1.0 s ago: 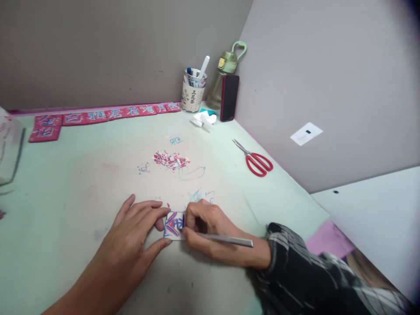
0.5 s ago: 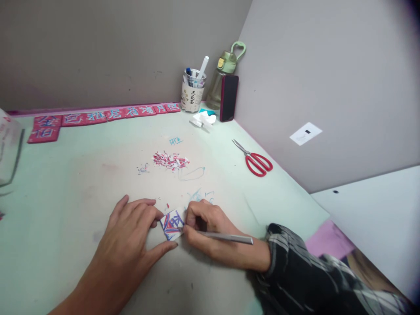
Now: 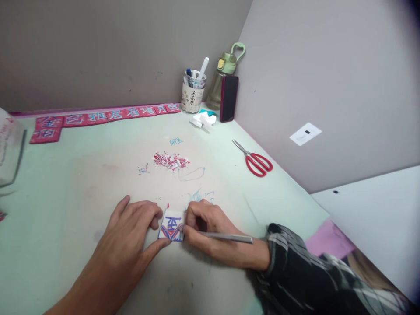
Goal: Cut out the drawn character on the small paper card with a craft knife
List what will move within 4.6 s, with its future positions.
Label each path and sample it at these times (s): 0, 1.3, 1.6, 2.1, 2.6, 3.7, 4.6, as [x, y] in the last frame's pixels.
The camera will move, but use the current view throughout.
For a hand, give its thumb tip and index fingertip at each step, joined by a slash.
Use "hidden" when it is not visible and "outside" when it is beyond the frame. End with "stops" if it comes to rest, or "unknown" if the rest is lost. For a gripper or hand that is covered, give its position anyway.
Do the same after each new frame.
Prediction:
silver craft knife: [217, 235] [216, 233] [220, 222] [219, 221] [221, 219] [216, 223] [212, 226]
left hand: [165, 233]/[160, 221] [165, 230]/[168, 232] [139, 213]/[140, 210] [186, 240]/[169, 202] [159, 236]/[173, 205] [171, 231]/[167, 204] [172, 228]/[167, 203]
right hand: [186, 230]/[195, 232] [185, 230]/[196, 232] [190, 215]/[203, 220] [189, 214]/[200, 219] [194, 214]/[205, 219] [186, 219]/[197, 224] [183, 224]/[193, 226]

